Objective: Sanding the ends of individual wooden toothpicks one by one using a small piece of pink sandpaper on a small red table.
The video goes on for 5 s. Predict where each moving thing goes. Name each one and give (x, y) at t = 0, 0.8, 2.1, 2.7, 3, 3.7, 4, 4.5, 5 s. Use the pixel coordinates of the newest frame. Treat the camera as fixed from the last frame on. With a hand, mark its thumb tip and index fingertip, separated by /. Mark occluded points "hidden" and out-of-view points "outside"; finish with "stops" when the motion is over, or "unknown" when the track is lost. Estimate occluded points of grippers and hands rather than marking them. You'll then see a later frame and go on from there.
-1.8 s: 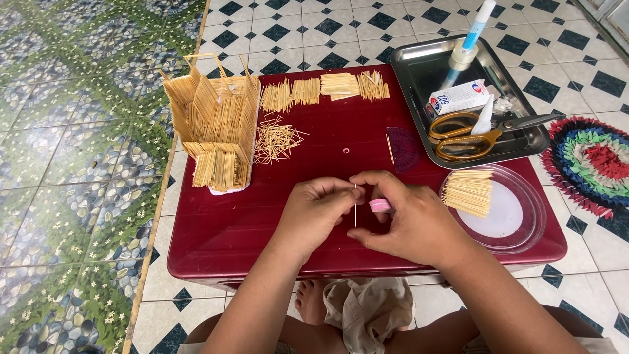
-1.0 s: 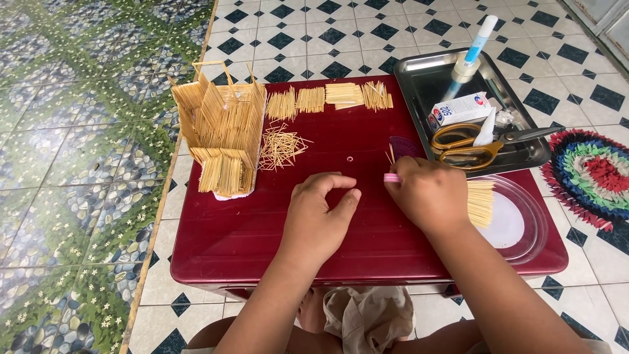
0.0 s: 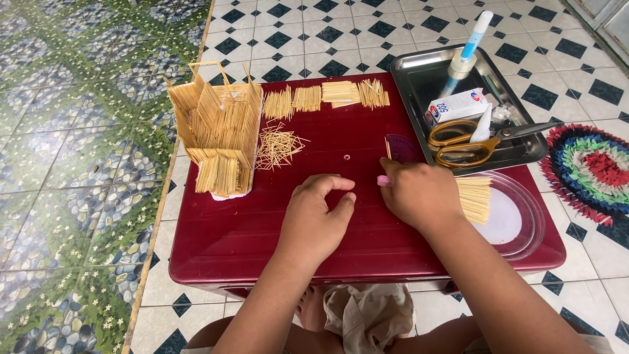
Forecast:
small pink sandpaper piece: (383, 181) (415, 166) (405, 190) (388, 185) (377, 201) (377, 197) (367, 198) (368, 203) (375, 177)
left hand: (349, 200)/(354, 189) (350, 201)/(354, 188) (369, 198)/(372, 192) (360, 198)/(360, 196) (368, 204)/(368, 204) (362, 204)/(366, 204) (356, 203)/(362, 210) (354, 200)/(365, 211) (348, 204)/(362, 217)
right hand: (390, 188)/(388, 171) (414, 175)/(413, 160) (380, 203)/(377, 205) (397, 183)/(386, 188) (390, 200)/(382, 210) (391, 195)/(385, 209) (381, 199)/(380, 212) (381, 202)/(379, 216) (386, 181)/(382, 199)

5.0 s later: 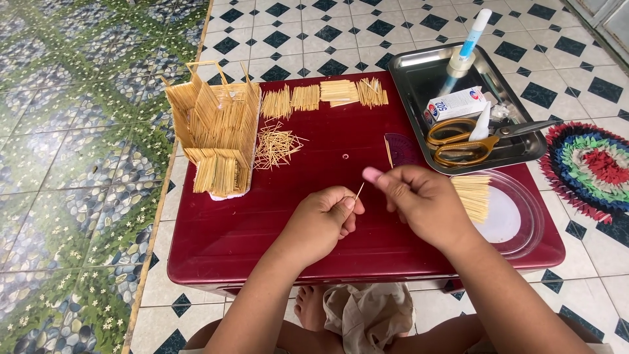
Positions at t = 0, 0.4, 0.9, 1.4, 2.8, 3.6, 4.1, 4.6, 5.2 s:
small pink sandpaper piece: (372, 175) (365, 198) (394, 159) (364, 191) (361, 199) (360, 198) (384, 167) (364, 190) (398, 194)
left hand: (345, 202)/(360, 215) (359, 199)/(359, 203) (353, 208)/(357, 206) (357, 205)/(357, 203) (355, 211)/(362, 218) (355, 214)/(358, 212) (358, 215)/(360, 210) (358, 211)/(361, 213) (359, 208)/(362, 209)
right hand: (383, 179)/(379, 196) (377, 198)/(376, 213) (406, 162)/(395, 173) (379, 190)/(369, 207) (375, 198)/(373, 214) (373, 198)/(372, 216) (398, 168)/(389, 186) (377, 190)/(376, 204) (372, 227)/(371, 177)

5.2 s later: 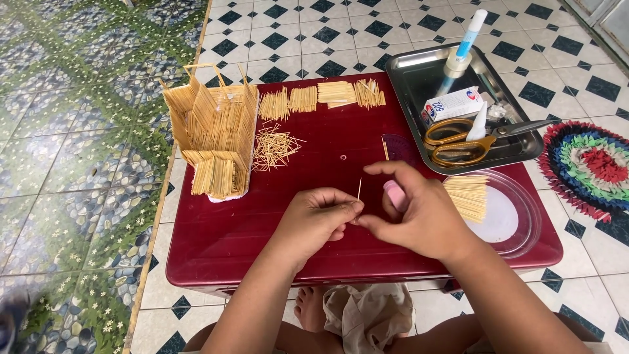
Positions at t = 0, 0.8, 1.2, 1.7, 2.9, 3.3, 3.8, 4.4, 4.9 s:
small pink sandpaper piece: (395, 194) (389, 201) stops
right hand: (369, 227)/(369, 177) (363, 235)/(361, 181) stops

